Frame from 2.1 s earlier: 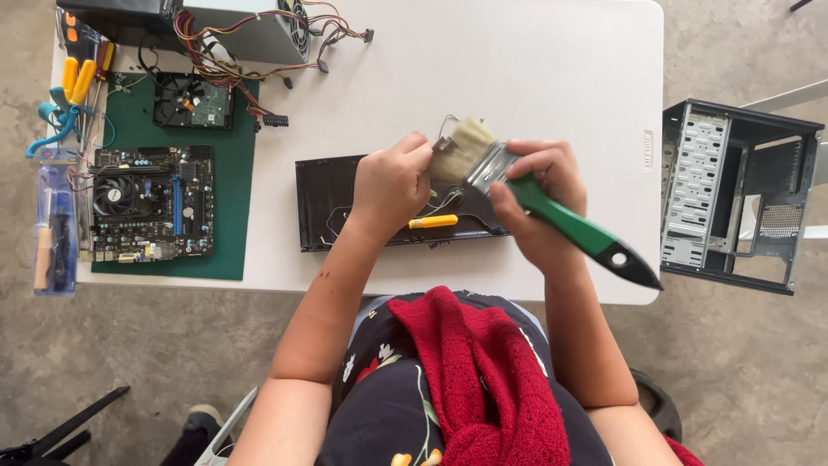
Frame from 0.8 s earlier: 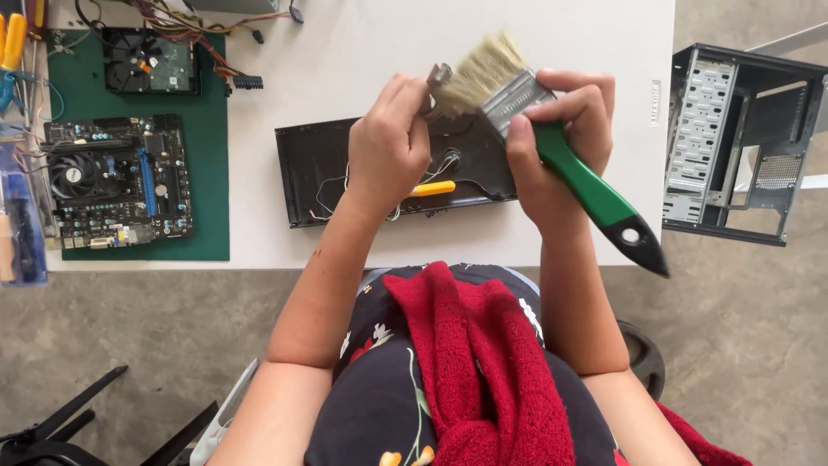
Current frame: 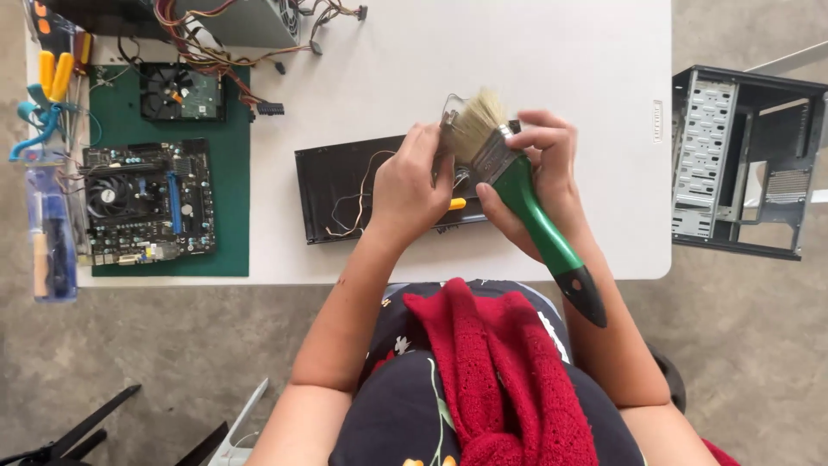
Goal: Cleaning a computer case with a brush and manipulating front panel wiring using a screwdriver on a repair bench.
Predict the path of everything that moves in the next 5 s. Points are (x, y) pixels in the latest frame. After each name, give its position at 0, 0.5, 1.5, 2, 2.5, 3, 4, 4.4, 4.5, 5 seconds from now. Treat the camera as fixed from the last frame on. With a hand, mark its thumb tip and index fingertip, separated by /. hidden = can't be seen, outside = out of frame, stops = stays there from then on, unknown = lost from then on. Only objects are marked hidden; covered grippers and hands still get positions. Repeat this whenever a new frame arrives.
green-handled paintbrush: (520, 197) (521, 203) (484, 241) (500, 223) (487, 227) (481, 191) (477, 186) (502, 178) (512, 178) (511, 177)
small front-panel circuit board with multicolored cable: (448, 132) (450, 136) (441, 148) (445, 140) (416, 144) (410, 130) (435, 87) (462, 100) (468, 104) (472, 120)
left hand: (445, 156)/(450, 132) (438, 156)/(448, 136) (437, 169)/(432, 150) (422, 166)/(422, 146) (427, 173)/(419, 157) (421, 166)/(416, 143) (422, 115)/(433, 96) (436, 127)/(449, 107) (439, 136)/(455, 114) (461, 161)/(469, 143)
right hand: (483, 186)/(517, 144) (504, 198)/(498, 171) (455, 232)/(456, 204) (467, 212)/(476, 185) (453, 219)/(470, 188) (449, 189)/(469, 153) (448, 182)/(466, 147) (474, 170)/(488, 143) (482, 165)/(493, 141) (485, 164)/(497, 142)

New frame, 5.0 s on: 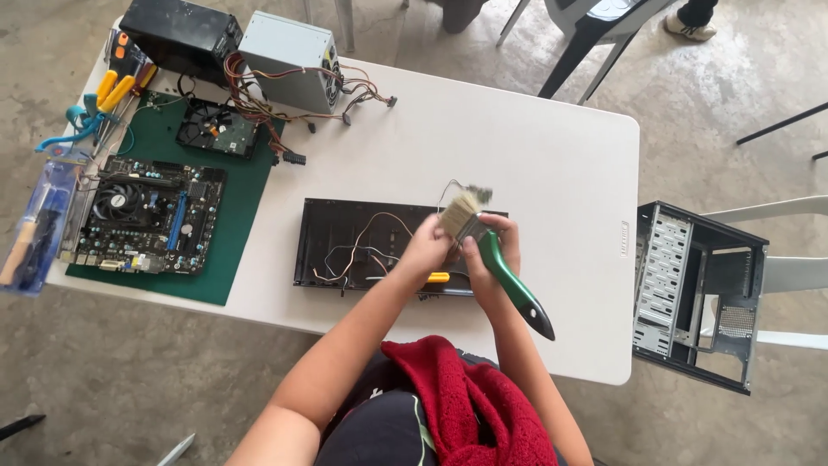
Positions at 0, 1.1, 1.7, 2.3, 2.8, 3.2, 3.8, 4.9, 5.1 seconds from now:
green-handled paintbrush: (493, 255) (470, 229) (466, 233) (484, 254) (472, 272) (461, 275) (532, 263) (475, 261) (556, 259)
small front-panel circuit board with multicolored cable: (466, 202) (390, 128) (406, 176) (408, 250) (391, 222) (390, 231) (383, 228) (401, 219) (381, 246)
left hand: (450, 235)/(460, 221) (392, 137)/(400, 129) (422, 187)/(421, 188) (463, 226)/(478, 229) (416, 185)/(432, 179) (409, 196)/(427, 192) (400, 199)/(424, 199) (443, 229)/(452, 223) (426, 206)/(417, 213)
right hand: (472, 240)/(485, 223) (444, 211)/(451, 186) (460, 212)/(457, 197) (476, 240)/(483, 201) (440, 269)/(445, 241) (431, 259)/(435, 244) (507, 245)/(509, 224) (457, 263)/(445, 245) (542, 237)/(510, 219)

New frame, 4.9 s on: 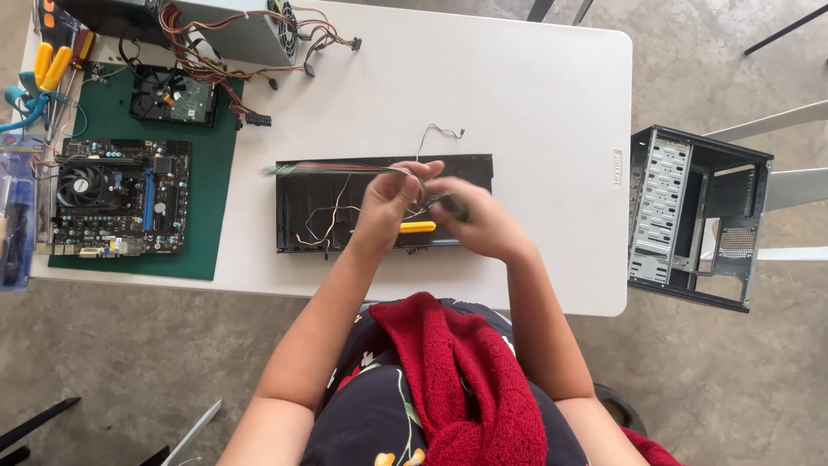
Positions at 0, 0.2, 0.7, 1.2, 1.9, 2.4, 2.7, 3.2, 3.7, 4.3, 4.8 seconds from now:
green-handled paintbrush: (452, 206) (532, 194) (468, 214) (452, 208) (410, 213) (393, 225) (432, 211) (457, 216) (476, 212) (528, 199) (510, 209)
small front-panel circuit board with multicolored cable: (369, 170) (353, 201) (388, 131) (336, 128) (325, 153) (298, 167) (308, 195) (360, 192) (385, 219) (396, 202) (381, 190)
left hand: (414, 175)/(425, 168) (395, 153)/(387, 162) (393, 151)/(410, 135) (365, 150)/(375, 123) (345, 145)/(378, 126) (277, 148)/(308, 131) (273, 178)/(323, 183) (363, 225)/(333, 182) (439, 228)/(444, 187) (422, 198)/(423, 178) (385, 179)/(399, 171)
right hand: (433, 210)/(419, 193) (515, 171)/(482, 156) (451, 198)/(454, 176) (435, 193)/(426, 177) (395, 203)/(393, 186) (370, 223)/(369, 236) (402, 204)/(407, 189) (419, 211)/(427, 205) (448, 203)/(448, 176) (505, 181)/(481, 177) (499, 229)/(470, 189)

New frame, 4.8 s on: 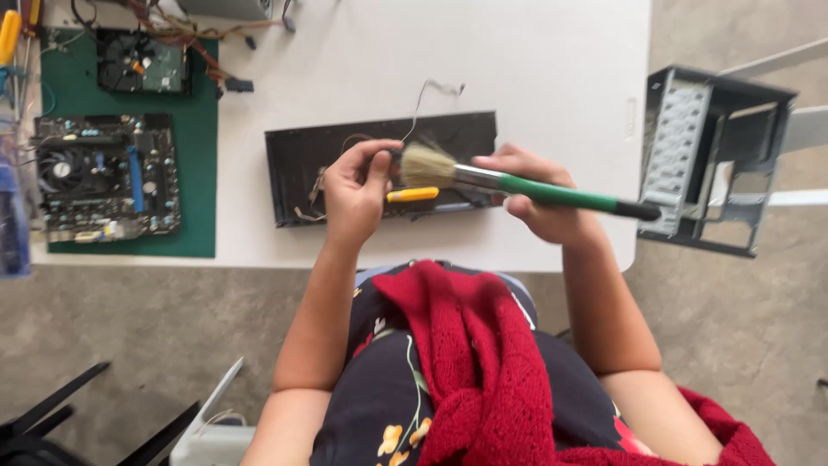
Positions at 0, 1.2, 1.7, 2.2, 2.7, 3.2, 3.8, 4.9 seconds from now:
green-handled paintbrush: (521, 185) (492, 188) (489, 185) (486, 173) (500, 171) (456, 195) (473, 165) (716, 177)
small front-panel circuit board with multicolored cable: (382, 166) (365, 171) (351, 183) (354, 187) (352, 137) (331, 119) (316, 108) (718, 141)
left hand: (385, 154)/(400, 143) (368, 155)/(382, 158) (338, 170)/(357, 169) (337, 173)/(357, 173) (344, 134)/(338, 103) (310, 102)/(246, 55) (281, 78)/(235, 38) (394, 150)/(390, 129)
right hand: (511, 209)/(477, 162) (470, 206)/(456, 179) (477, 203)/(456, 171) (464, 186)/(453, 158) (485, 182)/(469, 148) (436, 200)/(426, 161) (451, 158)/(440, 139) (693, 161)/(698, 153)

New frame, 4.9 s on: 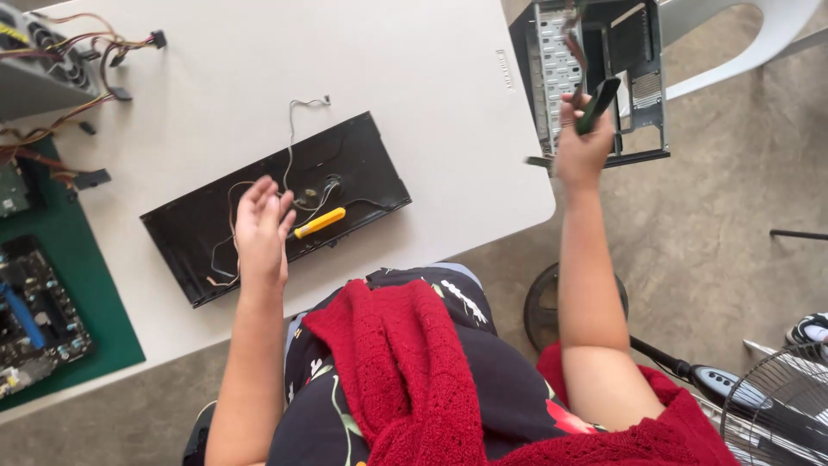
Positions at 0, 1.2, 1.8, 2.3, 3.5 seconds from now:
green-handled paintbrush: (589, 116) (569, 144) (463, 164) (445, 165) (429, 212)
small front-panel circuit board with multicolored cable: (574, 84) (569, 67) (555, 91) stops
left hand: (272, 200)/(263, 179) (294, 233)/(284, 216) (315, 238)/(300, 231) (260, 258)/(223, 233) (221, 250)/(256, 255)
right hand: (564, 106)/(565, 99) (567, 155)/(572, 142) (460, 172)/(464, 153) (429, 152)/(437, 152) (413, 221)/(390, 204)

